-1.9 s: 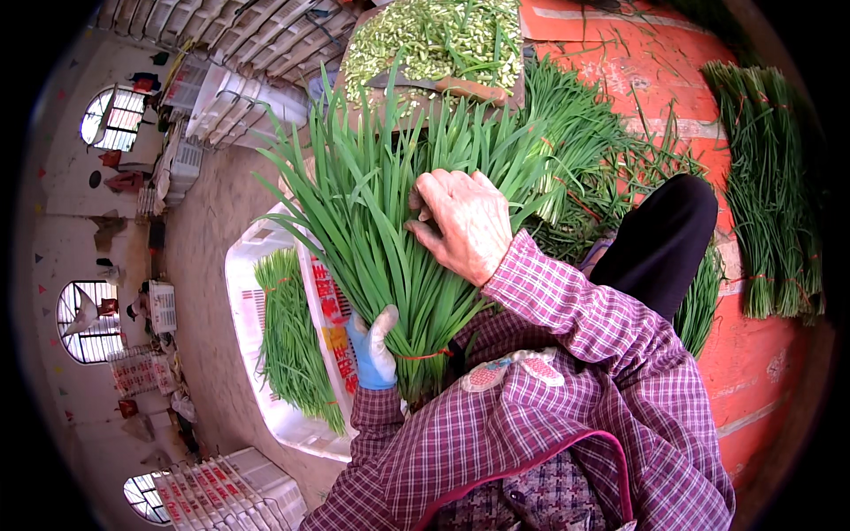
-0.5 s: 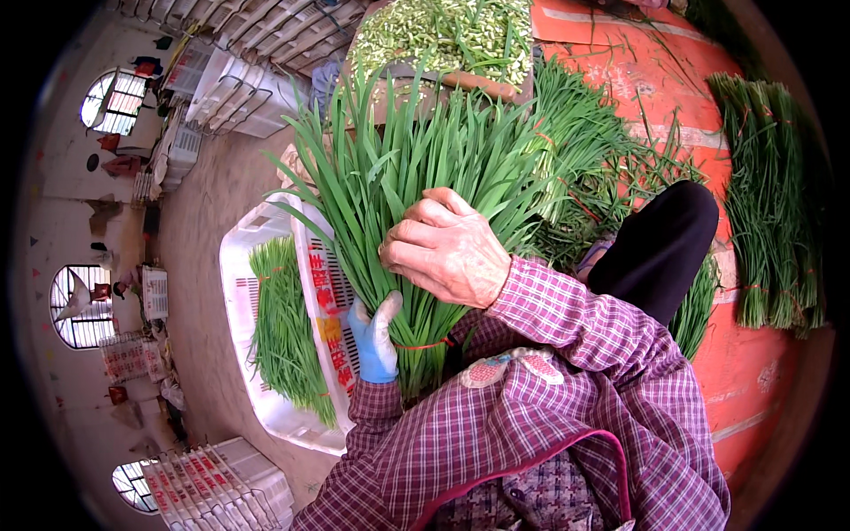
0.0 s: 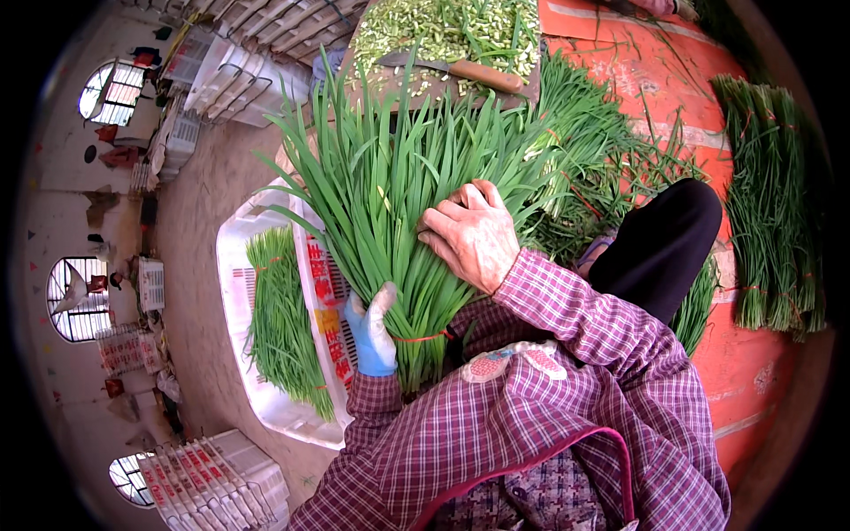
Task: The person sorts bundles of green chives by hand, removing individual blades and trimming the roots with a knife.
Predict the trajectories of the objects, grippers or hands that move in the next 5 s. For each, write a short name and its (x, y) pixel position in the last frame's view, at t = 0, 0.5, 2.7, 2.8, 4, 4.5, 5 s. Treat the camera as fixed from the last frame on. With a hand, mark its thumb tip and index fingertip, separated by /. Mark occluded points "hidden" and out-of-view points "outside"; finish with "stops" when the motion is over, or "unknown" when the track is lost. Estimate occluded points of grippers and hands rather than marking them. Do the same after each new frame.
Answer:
chive bundle tied with red band: (401, 232) (401, 231) (401, 218) (402, 216) (397, 219) (399, 217) (388, 215)
left hand: (384, 290)/(377, 270) (391, 286)/(378, 263) (375, 294)/(356, 267) (375, 295)/(353, 268) (363, 300)/(340, 271) (360, 296)/(334, 266) (355, 289)/(327, 265)
right hand: (427, 241)/(434, 228) (417, 245)/(415, 212) (495, 185)/(503, 174) (498, 174)/(506, 164) (501, 153)/(500, 134) (498, 133)/(507, 115) (563, 171)/(556, 182)

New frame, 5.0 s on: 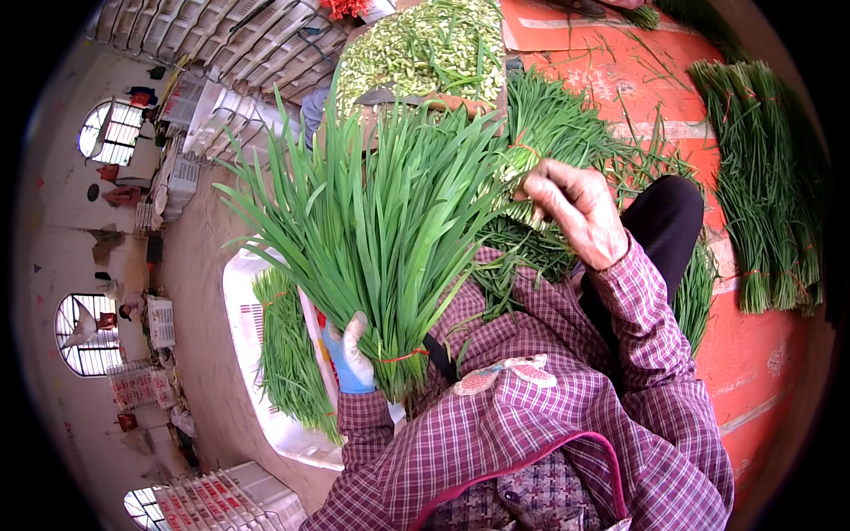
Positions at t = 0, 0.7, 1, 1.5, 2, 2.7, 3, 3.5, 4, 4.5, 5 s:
chive bundle tied with red band: (379, 246) (365, 188) (381, 182) (368, 179) (467, 169) (402, 177) (390, 179) (383, 179) (369, 182) (354, 206) (359, 210)
bent chive blade: hidden hidden hidden hidden hidden (410, 141) (408, 150) (402, 172) (365, 391) hidden hidden
left hand: (351, 317)/(325, 296) (352, 230)/(337, 210) (371, 221)/(358, 200) (352, 206)/(342, 192) (371, 260)/(382, 229) (391, 227)/(407, 205) (398, 238)/(388, 210) (401, 235)/(386, 205) (363, 258)/(362, 241) (346, 287)/(344, 264) (347, 283)/(350, 258)
right hand: (528, 188)/(526, 199) (412, 271)/(406, 238) (400, 254)/(405, 240) (477, 282)/(483, 202) (475, 223)/(453, 208) (463, 216)/(461, 219) (458, 171)/(473, 178) (414, 223)/(428, 210) (407, 399)/(413, 383) (416, 184)/(418, 166) (422, 206)/(424, 184)

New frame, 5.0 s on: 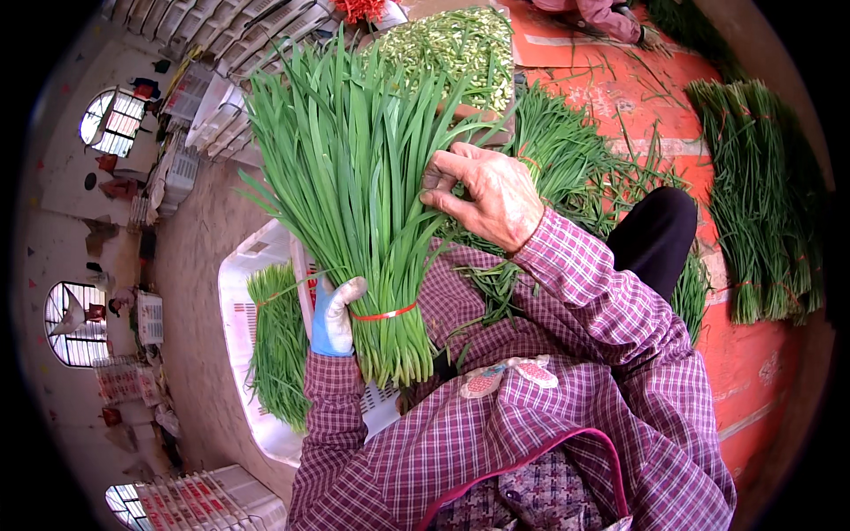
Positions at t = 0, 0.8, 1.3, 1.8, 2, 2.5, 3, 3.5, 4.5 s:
chive bundle tied with red band: (365, 212) (356, 224) (372, 209) (362, 215) (358, 209) (368, 207) (338, 213) (326, 204) (307, 204)
thin chive stalk: hidden (410, 262) (468, 226) (454, 245) (459, 236) (452, 187) (477, 173) hidden hidden
left hand: (351, 283)/(354, 260) (330, 263)/(349, 244) (348, 247)/(373, 231) (344, 256)/(359, 237) (329, 254)/(344, 238) (360, 248)/(359, 229) (327, 251)/(339, 233) (329, 244)/(331, 223) (317, 235)/(301, 218)
right hand: (433, 207)/(436, 186) (465, 258)/(478, 247) (635, 217)/(651, 191) (460, 299)/(460, 284) (451, 297)/(466, 279) (425, 236)/(433, 234) (488, 206)/(474, 213) (431, 284)/(440, 268) (425, 297)/(427, 272)

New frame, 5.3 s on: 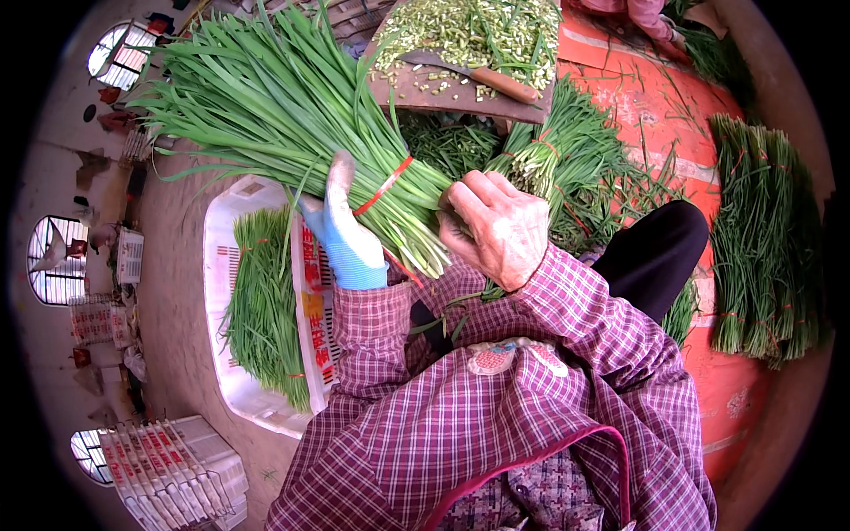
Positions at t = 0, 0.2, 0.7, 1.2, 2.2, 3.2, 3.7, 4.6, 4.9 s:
chive bundle tied with red band: (321, 135) (327, 135) (344, 133) (301, 134) (290, 127) (296, 123) (289, 130) (279, 124) (283, 126)
long chive blade: hidden hidden (434, 227) (503, 249) hidden hidden hidden hidden hidden
left hand: (342, 165)/(307, 151) (339, 169)/(314, 153) (328, 175)/(333, 150) (289, 171)/(299, 147) (303, 153)/(285, 141) (309, 149)/(286, 135) (293, 164)/(281, 145) (281, 156)/(286, 133) (282, 166)/(288, 138)
right hand: (450, 223)/(461, 206) (457, 226)/(464, 206) (502, 271)/(503, 254) (648, 327)/(652, 312) (430, 214)/(432, 202) (441, 213)/(450, 203) (549, 322)/(548, 313) (434, 208)/(439, 191) (428, 209)/(438, 196)

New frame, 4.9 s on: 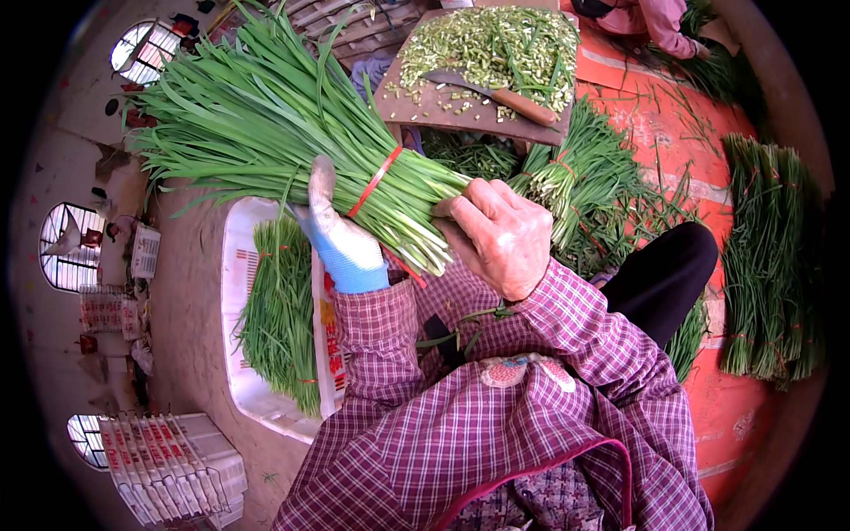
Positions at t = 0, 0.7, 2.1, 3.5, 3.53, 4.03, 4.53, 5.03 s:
chive bundle tied with red band: (308, 139) (312, 141) (375, 172) (412, 230) (412, 230) (406, 233) (402, 232) (395, 235)
left hand: (307, 178)/(312, 151) (317, 168)/(319, 146) (374, 248)/(356, 216) (386, 298)/(380, 274) (386, 299)/(380, 275) (372, 306)/(366, 280) (371, 310)/(365, 282) (358, 313)/(354, 284)
right hand: (446, 226)/(455, 214) (447, 214)/(461, 205) (404, 183)/(420, 140) (461, 219)/(475, 213) (466, 211)/(481, 208) (467, 187)/(478, 176) (459, 187)/(468, 179) (448, 242)/(458, 201)

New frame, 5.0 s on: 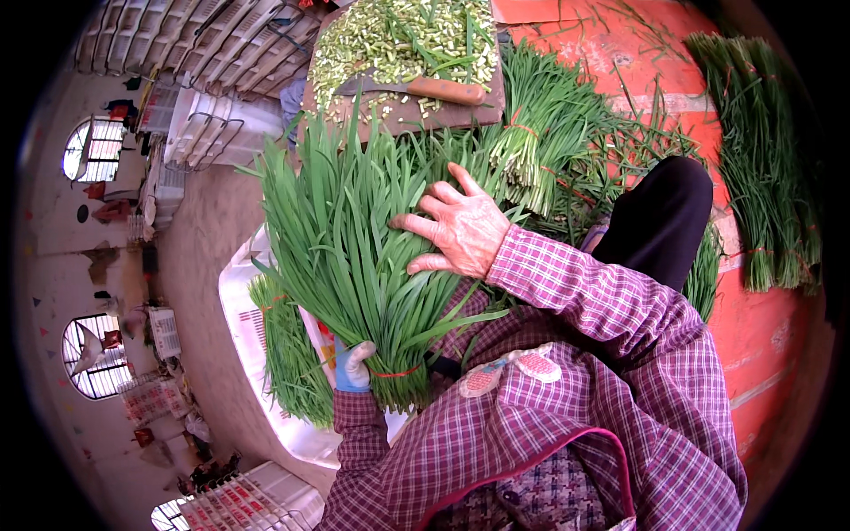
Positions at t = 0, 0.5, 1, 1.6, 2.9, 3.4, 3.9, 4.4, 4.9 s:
chive bundle tied with red band: (372, 259) (370, 269) (369, 287) (376, 282) (377, 264) (365, 257) (359, 246) (346, 249) (344, 248)
left hand: (361, 346)/(349, 318) (364, 347)/(329, 312) (376, 350)/(347, 311) (378, 346)/(352, 310) (363, 344)/(332, 314) (354, 335)/(309, 307) (350, 334)/(311, 305) (343, 334)/(312, 304) (340, 334)/(313, 304)
right hand: (410, 270)/(407, 223) (460, 261)/(448, 231) (419, 311)/(400, 279) (426, 300)/(416, 271) (541, 208)/(551, 196) (504, 195)/(503, 181) (434, 158)/(428, 155) (426, 188)/(437, 161) (405, 202)/(416, 175)

